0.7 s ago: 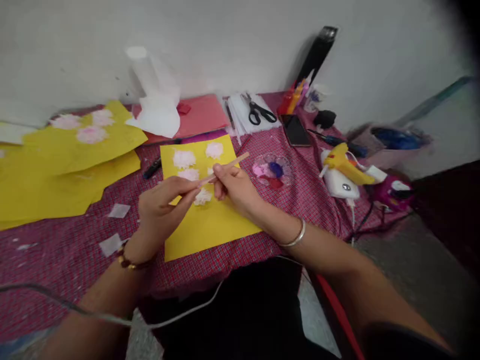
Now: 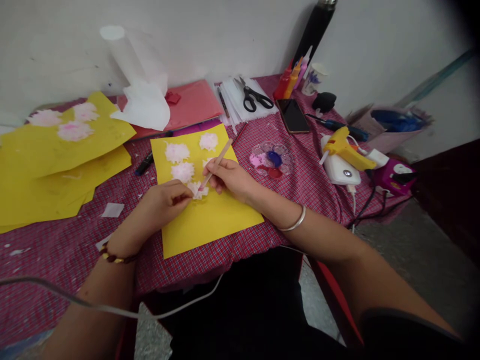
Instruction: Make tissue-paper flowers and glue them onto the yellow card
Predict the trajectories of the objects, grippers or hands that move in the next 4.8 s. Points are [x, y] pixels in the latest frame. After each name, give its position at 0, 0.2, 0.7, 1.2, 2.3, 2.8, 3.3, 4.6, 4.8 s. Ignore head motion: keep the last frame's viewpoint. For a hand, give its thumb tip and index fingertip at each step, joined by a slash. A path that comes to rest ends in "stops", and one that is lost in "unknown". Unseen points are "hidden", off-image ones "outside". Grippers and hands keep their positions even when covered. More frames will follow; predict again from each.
wooden craft stick: [216, 165] [212, 169] [209, 174] [208, 176] [214, 178] [216, 178] [219, 175] [223, 162] [223, 160]
small tissue square: [102, 244] [102, 244] [102, 244] [102, 244] [102, 244] [102, 244] [86, 240] [182, 177] [182, 174]
left hand: [188, 199]/[190, 203] [187, 196]/[188, 199] [187, 196]/[186, 200] [183, 202]/[184, 201] [184, 194]/[189, 190] [88, 265]/[99, 254] [78, 249]/[84, 250] [181, 180]/[183, 174] [185, 177]/[184, 171]
right hand: [205, 164]/[205, 174] [199, 174]/[202, 182] [195, 183]/[197, 189] [195, 184]/[198, 193] [197, 186]/[197, 196] [200, 187]/[197, 197] [201, 180]/[200, 186] [207, 164]/[202, 168] [206, 160]/[202, 164]

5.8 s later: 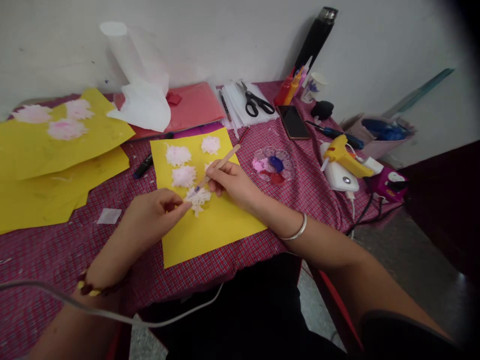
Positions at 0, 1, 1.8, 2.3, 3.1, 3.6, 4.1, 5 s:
wooden craft stick: [219, 167] [211, 180] [211, 182] [209, 184] [219, 168] [222, 165] [234, 161] [232, 161]
small tissue square: [196, 190] [197, 204] [195, 202] hidden hidden hidden hidden hidden
small tissue square: [116, 247] [116, 247] [116, 247] [116, 247] [123, 253] [125, 209] [191, 183] [193, 175]
left hand: [189, 204]/[181, 212] [214, 232]/[207, 242] [217, 230]/[214, 238] [218, 231]/[214, 240] [130, 268]/[135, 251] [128, 208]/[130, 208] [196, 189]/[190, 185] [192, 180]/[188, 176]
right hand: [202, 167]/[209, 177] [199, 188]/[203, 197] [198, 189]/[203, 196] [196, 193]/[201, 200] [210, 169]/[212, 179] [210, 165]/[210, 172] [215, 164]/[212, 168] [215, 158]/[212, 163]

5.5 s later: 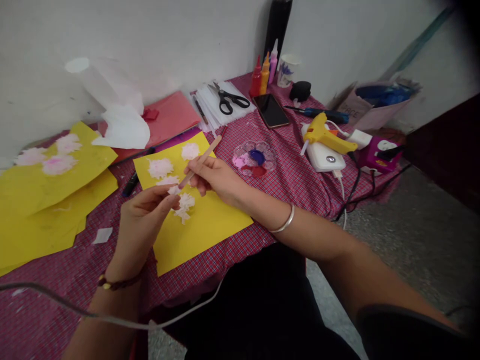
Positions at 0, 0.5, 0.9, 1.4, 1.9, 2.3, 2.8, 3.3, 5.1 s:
wooden craft stick: [200, 162] [202, 168] [198, 172] [198, 173] [204, 168] [201, 165] [197, 168] [197, 166] [182, 197]
small tissue square: [103, 235] [103, 235] [103, 235] [102, 235] [101, 236] [114, 206] [165, 191] [164, 191] hidden
small tissue square: [174, 191] [193, 199] [190, 200] hidden hidden hidden hidden hidden hidden
left hand: [179, 196]/[178, 192] [187, 203]/[184, 205] [185, 205]/[183, 206] [150, 192]/[151, 197] [108, 250]/[111, 238] [117, 205]/[119, 211] [173, 194]/[169, 194] [158, 190]/[165, 194] [181, 197]/[180, 208]
right hand: [185, 160]/[187, 171] [192, 174]/[195, 182] [190, 180]/[193, 185] [187, 180]/[192, 186] [196, 170]/[196, 178] [189, 169]/[189, 175] [181, 174]/[180, 177] [183, 169]/[178, 171] [180, 202]/[183, 203]

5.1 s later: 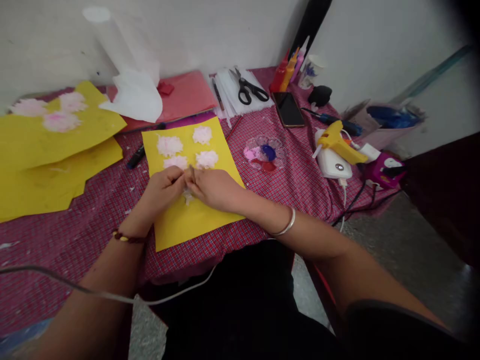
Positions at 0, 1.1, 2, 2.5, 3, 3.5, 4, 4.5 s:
wooden craft stick: [191, 180] [206, 168] [218, 157] [231, 150] [224, 158] [223, 158] [226, 162] [224, 115]
large white tissue sheet: [137, 97] [137, 97] [137, 97] [137, 97] [137, 97] [137, 97] [135, 101] [91, 99]
left hand: [189, 181]/[186, 191] [187, 201]/[179, 207] [179, 195]/[179, 198] [190, 206]/[195, 212] [125, 210]/[116, 222] [117, 122]/[117, 118] [145, 117]/[146, 112] [26, 62]/[43, 57]
right hand: [188, 185]/[190, 187] [194, 181]/[198, 184] [194, 171]/[198, 173] [207, 155]/[212, 157] [203, 155]/[207, 162] [202, 153]/[197, 156] [210, 152]/[202, 149] [230, 129]/[229, 107]

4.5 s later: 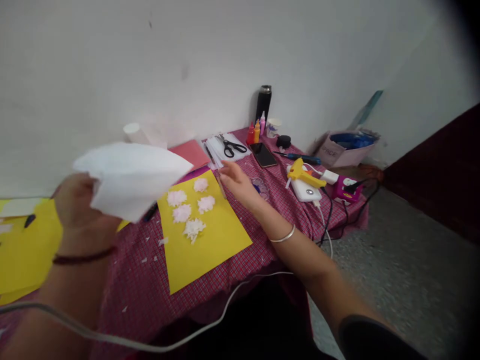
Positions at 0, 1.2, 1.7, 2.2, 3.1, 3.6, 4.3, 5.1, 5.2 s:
wooden craft stick: [216, 167] [221, 187] stops
yellow hot glue gun: [303, 174] [303, 174] [303, 174] [303, 172] [242, 232] [226, 241] [217, 254] [207, 265] [206, 266]
large white tissue sheet: [131, 178] [230, 347] [199, 335] [173, 325] [180, 271] [180, 271] [179, 267] [162, 272] [164, 271]
left hand: [108, 171]/[116, 166] outside/[232, 308] unknown
right hand: [221, 179]/[218, 164] outside unknown

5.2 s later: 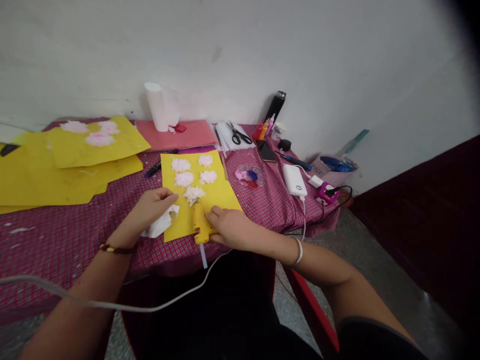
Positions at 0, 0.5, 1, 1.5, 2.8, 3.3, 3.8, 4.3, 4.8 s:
yellow hot glue gun: [201, 224] [201, 221] [202, 221] [201, 219] [221, 199] [224, 204] stops
large white tissue sheet: [160, 222] [149, 227] [154, 244] [179, 293] [182, 270] [182, 275] [142, 201] [138, 170] [129, 164]
left hand: [181, 198]/[174, 204] [171, 197]/[167, 203] [167, 210]/[165, 216] [202, 249]/[205, 250] [188, 231]/[191, 231] [167, 217]/[187, 215] [79, 172]/[105, 183] [50, 159]/[52, 181] [115, 165]/[115, 167]
right hand: [209, 237]/[211, 223] [210, 237]/[210, 220] [214, 234]/[212, 222] [215, 231]/[212, 219] [240, 194]/[228, 190] [191, 237]/[182, 206] [138, 179]/[134, 182] [153, 146]/[157, 147] [142, 146]/[145, 147]

